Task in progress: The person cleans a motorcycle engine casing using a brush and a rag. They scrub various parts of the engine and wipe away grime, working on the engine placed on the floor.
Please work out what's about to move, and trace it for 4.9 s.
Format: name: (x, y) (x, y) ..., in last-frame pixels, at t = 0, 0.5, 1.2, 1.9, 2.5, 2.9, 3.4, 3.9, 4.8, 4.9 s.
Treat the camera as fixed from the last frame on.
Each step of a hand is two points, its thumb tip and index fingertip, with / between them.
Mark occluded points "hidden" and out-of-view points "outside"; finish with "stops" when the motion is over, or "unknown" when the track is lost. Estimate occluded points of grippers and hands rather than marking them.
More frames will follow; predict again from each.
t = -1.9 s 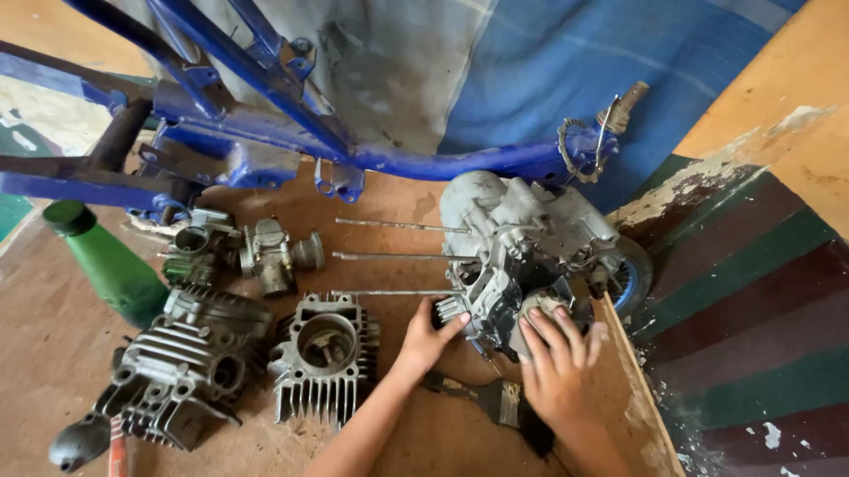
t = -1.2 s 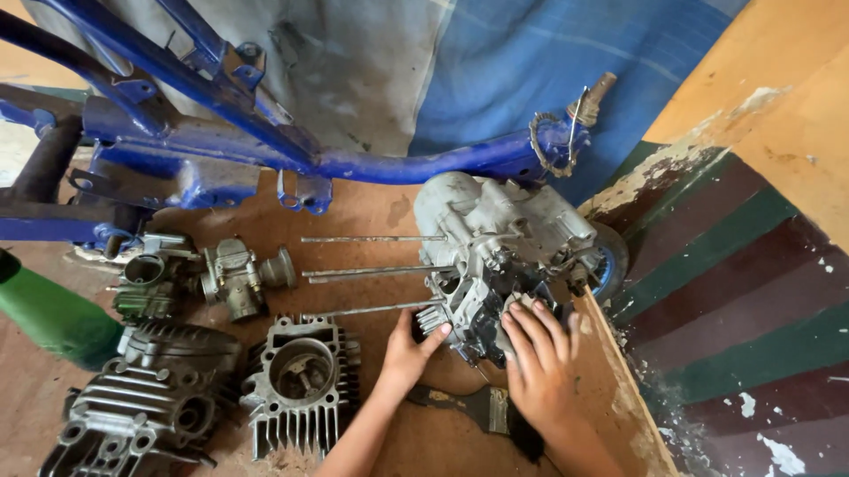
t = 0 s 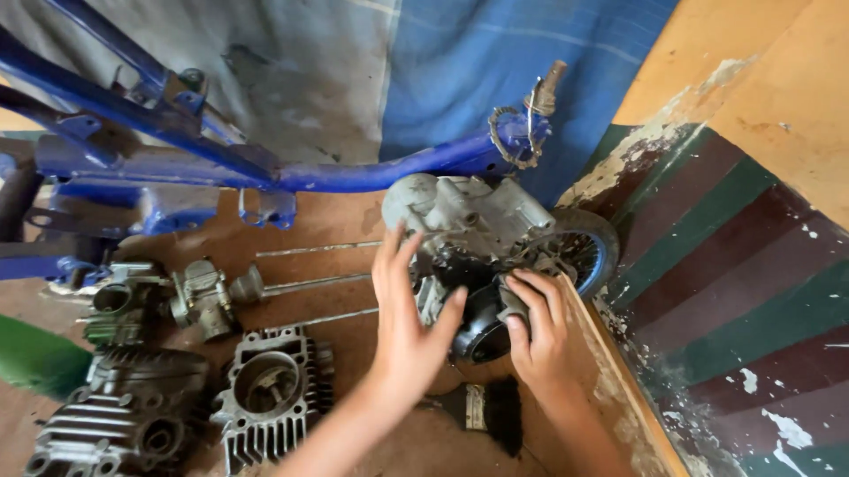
dirty grey rag: (513, 301) (516, 292) (518, 285) (517, 280) (538, 296) (546, 310) (534, 277) (533, 273) (554, 292) (554, 293)
left hand: (460, 295)/(421, 234) (479, 265)/(456, 229) (477, 264)/(456, 230) (481, 264)/(465, 230) (484, 267)/(467, 232) (480, 268)/(462, 237) stops
right hand: (506, 312)/(509, 281) (516, 301)/(515, 279) (516, 290)/(511, 272) (521, 283)/(514, 267) (536, 296)/(530, 277) (539, 315)/(544, 288) (531, 276)/(523, 262) (533, 274)/(523, 263) (540, 290)/(542, 277) (539, 289)/(542, 281)

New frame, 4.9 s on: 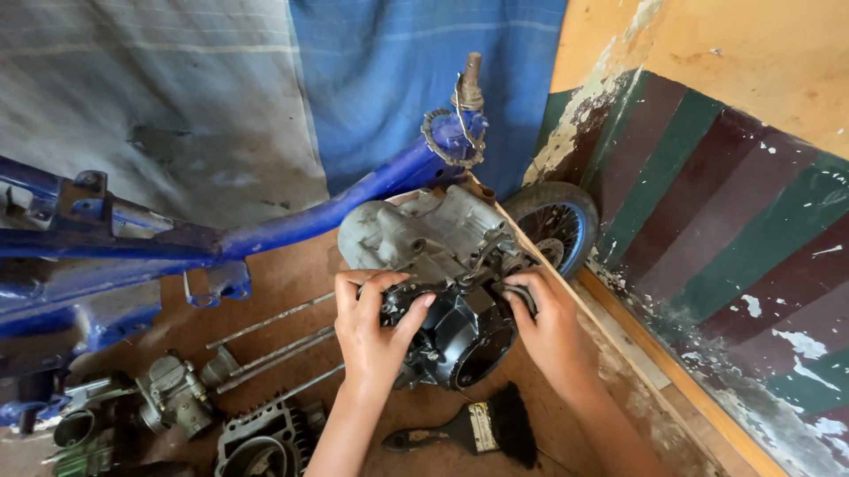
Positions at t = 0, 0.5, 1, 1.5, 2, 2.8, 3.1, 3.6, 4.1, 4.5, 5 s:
dirty grey rag: (520, 294) (515, 296) (520, 308) (521, 316) (527, 318) (462, 343) (455, 331) (448, 336) (445, 326) (447, 342) (449, 363)
right hand: (505, 294)/(505, 286) (502, 299)/(500, 286) (504, 309)/(499, 292) (506, 314)/(507, 299) (517, 323)/(517, 304) (462, 364)/(458, 352) (460, 352)/(451, 342) (448, 334)/(448, 321) (455, 333)/(445, 310) (446, 345)/(434, 330) (461, 379)/(447, 367)

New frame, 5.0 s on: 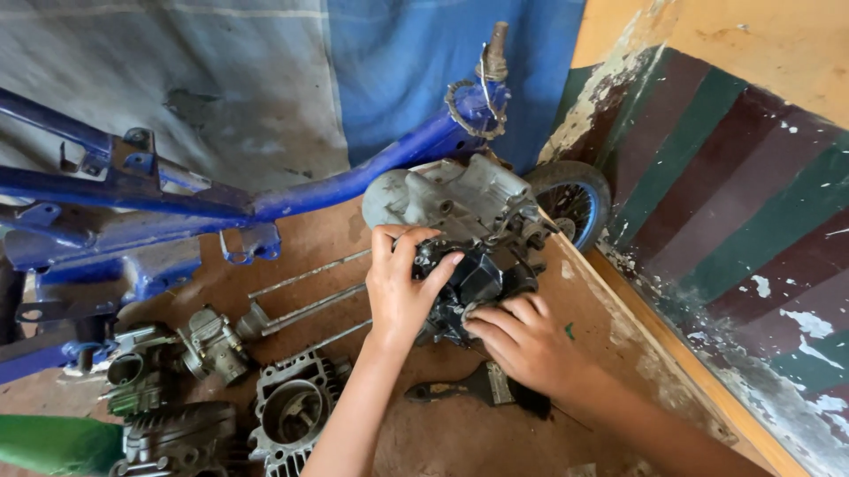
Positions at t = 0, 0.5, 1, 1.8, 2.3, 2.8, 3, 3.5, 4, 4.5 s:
dirty grey rag: (470, 319) (503, 310) (508, 302) (527, 301) (516, 327) (504, 337) (497, 345) (490, 337) (532, 273) (533, 260)
right hand: (480, 334)/(467, 322) (514, 316)/(506, 310) (516, 307)/(512, 300) (529, 303)/(525, 293) (519, 328)/(515, 320) (508, 344)/(503, 334) (498, 351)/(493, 341) (495, 348)/(488, 337) (531, 274)/(523, 258) (527, 263)/(519, 252)

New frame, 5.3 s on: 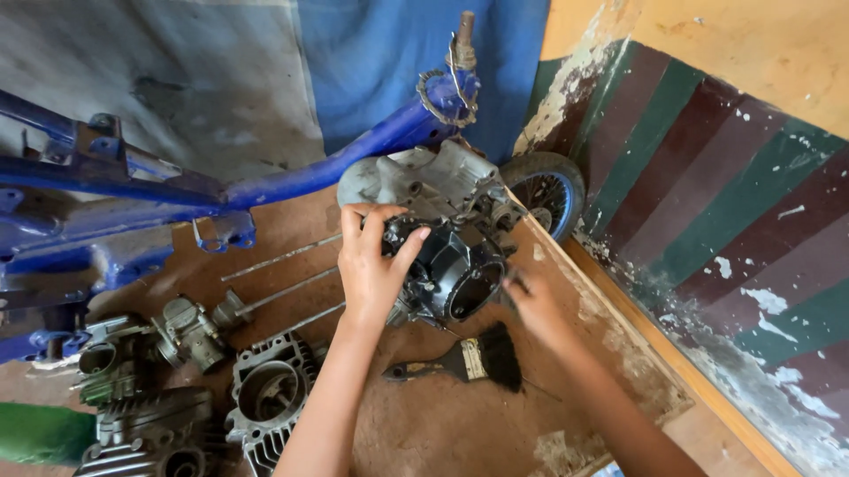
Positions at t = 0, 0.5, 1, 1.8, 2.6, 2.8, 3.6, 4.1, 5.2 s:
dirty grey rag: (512, 282) (506, 299) (515, 279) (516, 265) (501, 259) (489, 233) (435, 219) (441, 201) (366, 167)
left hand: (430, 232)/(403, 211) (429, 234)/(403, 213) (430, 233)/(403, 213) (429, 237)/(401, 215) (428, 238)/(402, 215) (427, 238)/(401, 217) (423, 242)/(397, 221) (421, 242)/(395, 221) (376, 176)/(361, 154)
right hand: (505, 284)/(501, 279) (502, 297)/(499, 290) (503, 283)/(500, 275) (505, 274)/(506, 253) (518, 271)/(494, 249) (512, 241)/(484, 218) (450, 214)/(423, 216) (445, 209)/(439, 200) (375, 173)/(366, 155)

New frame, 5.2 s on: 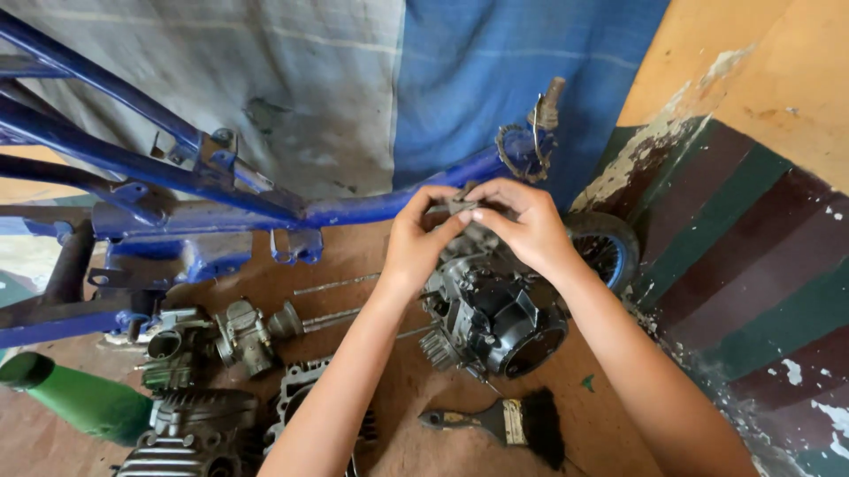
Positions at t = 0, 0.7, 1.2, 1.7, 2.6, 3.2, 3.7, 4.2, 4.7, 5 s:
dirty grey rag: (462, 209) (461, 227) (471, 212) (475, 221) (450, 235) (441, 250) (439, 250) (441, 239) (437, 226) (434, 237)
left hand: (470, 219)/(458, 195) (465, 231)/(475, 215) (455, 217)/(474, 211) (467, 221)/(483, 226) (459, 247)/(465, 230) (454, 257)/(460, 245) (452, 255)/(457, 244) (449, 248)/(451, 237) (438, 237)/(436, 225) (440, 254)/(440, 238)
right hand: (469, 216)/(465, 199) (505, 227)/(489, 214) (502, 228)/(488, 214) (507, 227)/(494, 214) (506, 225)/(488, 214) (499, 226)/(485, 213) stops

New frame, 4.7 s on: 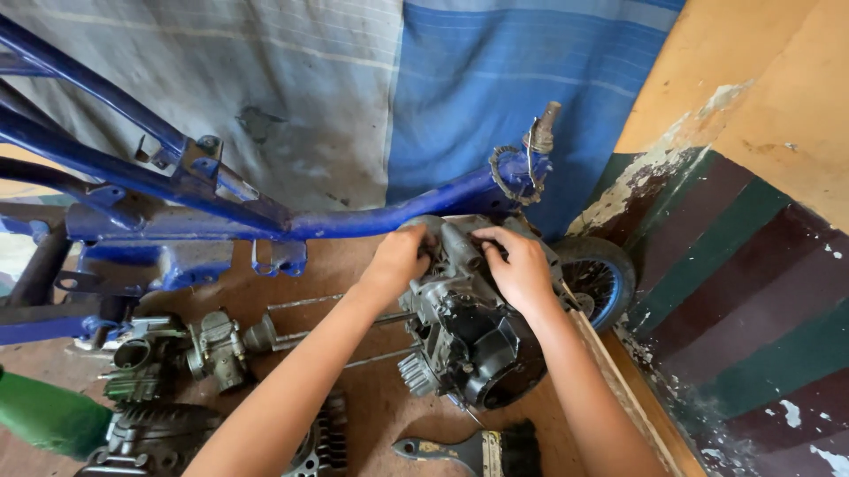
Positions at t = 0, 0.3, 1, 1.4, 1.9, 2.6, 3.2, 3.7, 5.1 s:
dirty grey rag: (427, 248) (422, 260) (423, 266) (474, 226) (506, 237) (508, 253) (498, 262) (514, 237) (477, 234)
left hand: (428, 259)/(426, 247) (428, 278)/(428, 262) (429, 285)/(436, 268) (479, 241)/(475, 223) (518, 265)/(494, 223) (487, 260)/(493, 231) (477, 263)/(480, 254) (481, 272)/(480, 260) (461, 237)/(445, 243)
right hand: (488, 249)/(476, 237) (488, 250)/(475, 239) (493, 249)/(479, 239) (466, 236)/(468, 200) (523, 219)/(521, 202) (547, 243)/(545, 223) (505, 272)/(500, 257) (510, 249)/(504, 232) (495, 241)/(491, 244)

